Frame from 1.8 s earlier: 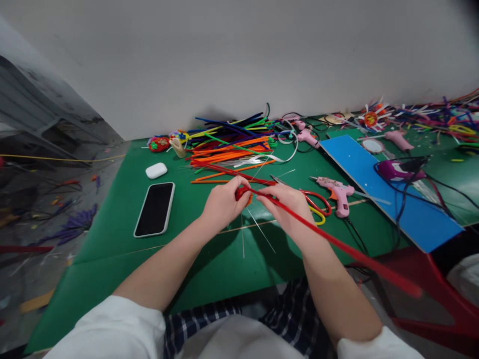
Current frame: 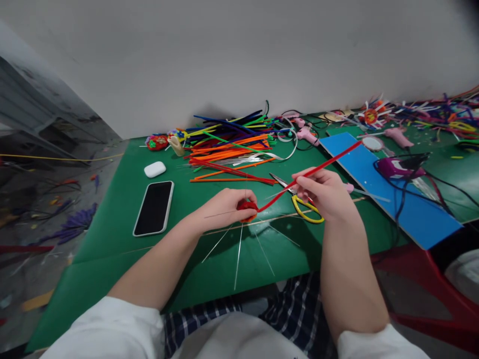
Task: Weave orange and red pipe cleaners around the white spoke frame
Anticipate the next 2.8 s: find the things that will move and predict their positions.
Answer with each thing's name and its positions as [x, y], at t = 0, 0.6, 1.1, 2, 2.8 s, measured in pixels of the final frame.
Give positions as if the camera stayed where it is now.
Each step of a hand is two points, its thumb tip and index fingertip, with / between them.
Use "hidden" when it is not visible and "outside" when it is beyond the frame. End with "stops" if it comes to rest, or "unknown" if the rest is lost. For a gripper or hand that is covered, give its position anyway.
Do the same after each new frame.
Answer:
white spoke frame with orange and red woven center: [248, 210] [253, 222] [242, 213] [243, 212] [242, 199]
red pipe cleaner: [308, 174] [275, 181] [266, 184] [259, 199] hidden
left hand: [258, 212]/[255, 213] [265, 222]/[260, 218] [253, 209]/[251, 201] [252, 205]/[251, 204] [255, 192]/[242, 193]
right hand: [296, 178]/[293, 177] [272, 179]/[274, 184] [277, 192]/[271, 186] [265, 205]/[256, 199] [262, 200]/[259, 198]

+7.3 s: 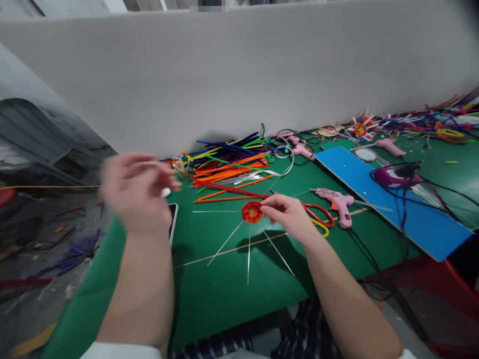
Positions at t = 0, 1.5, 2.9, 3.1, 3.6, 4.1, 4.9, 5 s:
left hand: [158, 184]/[158, 168] [254, 206]/[245, 221] [163, 232]/[164, 219] [162, 231]/[163, 218] [169, 232]/[162, 223] stops

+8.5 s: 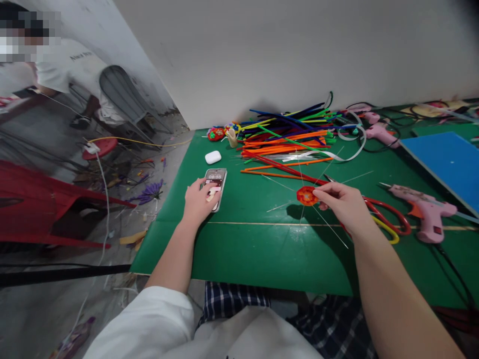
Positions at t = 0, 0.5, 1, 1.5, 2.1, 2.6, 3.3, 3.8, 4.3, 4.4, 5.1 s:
left hand: [218, 192]/[216, 185] [218, 192]/[214, 181] [218, 192]/[214, 182] [219, 192]/[215, 183] [219, 192]/[215, 183] [220, 192]/[216, 183] [219, 192]/[216, 183] [206, 192]/[213, 187] [208, 194]/[215, 196] stops

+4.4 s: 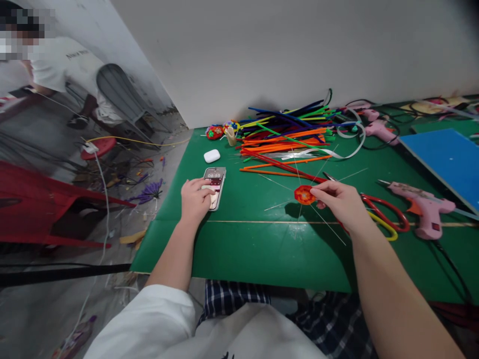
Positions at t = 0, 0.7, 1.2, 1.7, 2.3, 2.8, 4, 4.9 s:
white spoke frame with orange and red woven center: [305, 195] [304, 195] [305, 195] [293, 203] [280, 212] [279, 213] [272, 204] [276, 209]
red pipe cleaner: hidden hidden hidden hidden hidden hidden [334, 197] [346, 193]
left hand: [208, 192]/[215, 196] [208, 193]/[215, 196] [205, 190]/[213, 191] [285, 211]/[287, 190] [285, 210]/[281, 205] [284, 208]/[281, 205] [276, 198]/[271, 195] [283, 203]/[276, 201]
right hand: [311, 190]/[311, 191] [311, 190]/[311, 191] [310, 190]/[312, 192] [302, 197]/[300, 197] [289, 211]/[285, 209] [285, 210]/[286, 211] [287, 200]/[282, 195] [287, 204]/[285, 202]

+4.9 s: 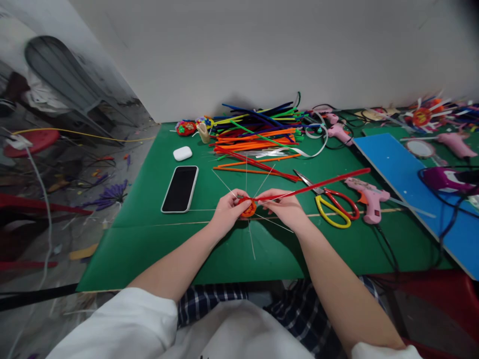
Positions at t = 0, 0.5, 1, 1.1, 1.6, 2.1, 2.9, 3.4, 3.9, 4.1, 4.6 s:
red pipe cleaner: [308, 188] [314, 196] [304, 208] [317, 227] [296, 270] [251, 283] [220, 268] [220, 269] [224, 270] [230, 270] [246, 234]
left hand: [254, 201]/[248, 199] [255, 203]/[249, 200] [255, 204]/[250, 201] [255, 204]/[250, 201] [256, 207]/[253, 205] [258, 209]/[254, 208] [258, 209]/[254, 208] [261, 211]/[254, 207] [254, 205]/[251, 203] [254, 205]/[253, 204] [258, 217]/[257, 213]
right hand: [258, 201]/[256, 200] [261, 202]/[257, 202] [260, 204]/[258, 205] [260, 205]/[258, 205] [260, 208]/[259, 208] [258, 212]/[260, 210] [257, 211]/[258, 209] [255, 209]/[258, 209] [293, 186]/[291, 189] [280, 210]/[275, 206] [257, 227]/[251, 230]

